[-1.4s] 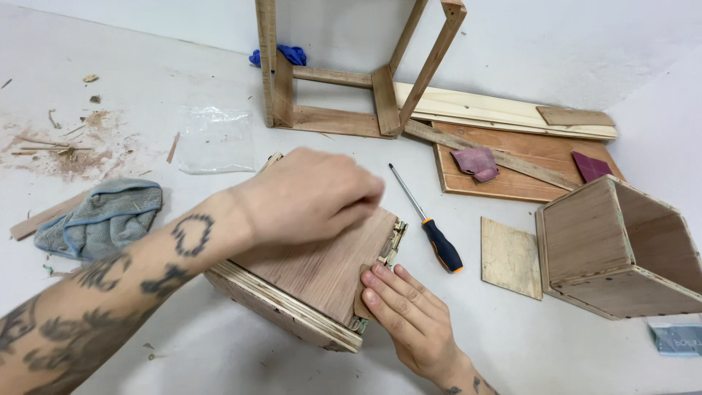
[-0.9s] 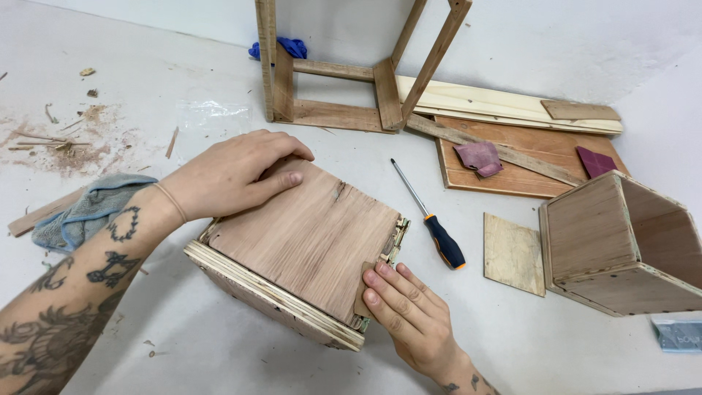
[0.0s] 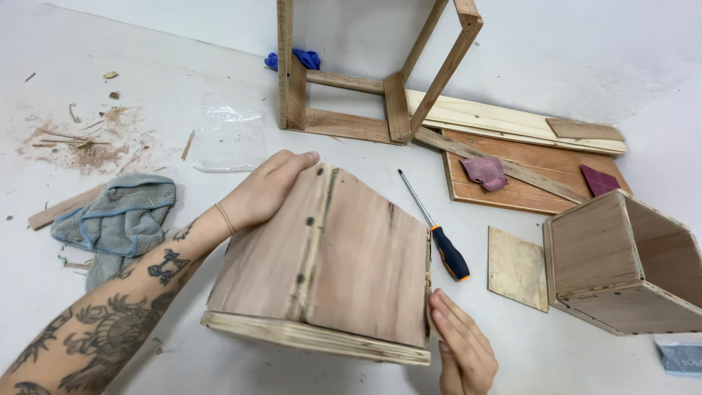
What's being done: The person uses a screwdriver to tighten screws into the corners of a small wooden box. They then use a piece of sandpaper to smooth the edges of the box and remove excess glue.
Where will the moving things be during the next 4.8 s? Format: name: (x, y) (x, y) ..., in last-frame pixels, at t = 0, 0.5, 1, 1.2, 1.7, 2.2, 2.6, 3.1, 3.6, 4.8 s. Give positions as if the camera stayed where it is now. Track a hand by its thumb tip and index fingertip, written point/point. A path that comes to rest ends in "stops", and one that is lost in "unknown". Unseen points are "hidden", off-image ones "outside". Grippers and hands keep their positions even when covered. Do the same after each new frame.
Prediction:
hexagonal plywood box with protruding screws: (320, 263) (303, 248) (320, 245) (321, 244) (337, 235) (345, 237) (343, 233) (351, 228) (368, 236) (382, 227)
small brown-backed sandpaper piece: (430, 307) (438, 304) (442, 297) (412, 283) (403, 343) (376, 333) (369, 319) (388, 318) (422, 313) (370, 326)
left hand: (310, 152)/(309, 176) (380, 137)/(330, 173) (402, 152)/(352, 180) (399, 151)/(354, 176) (405, 153)/(364, 176) (379, 150)/(338, 162) (367, 130)/(346, 154) (308, 132)/(320, 136) (356, 157)/(366, 139) (318, 190)/(319, 197)
right hand: (441, 341)/(435, 313) (449, 328)/(444, 304) (448, 327)/(448, 301) (418, 319)/(418, 288) (414, 381)/(400, 354) (375, 352)/(362, 329) (377, 331)/(364, 315) (403, 331)/(389, 314) (440, 321)/(424, 313) (387, 337)/(376, 326)

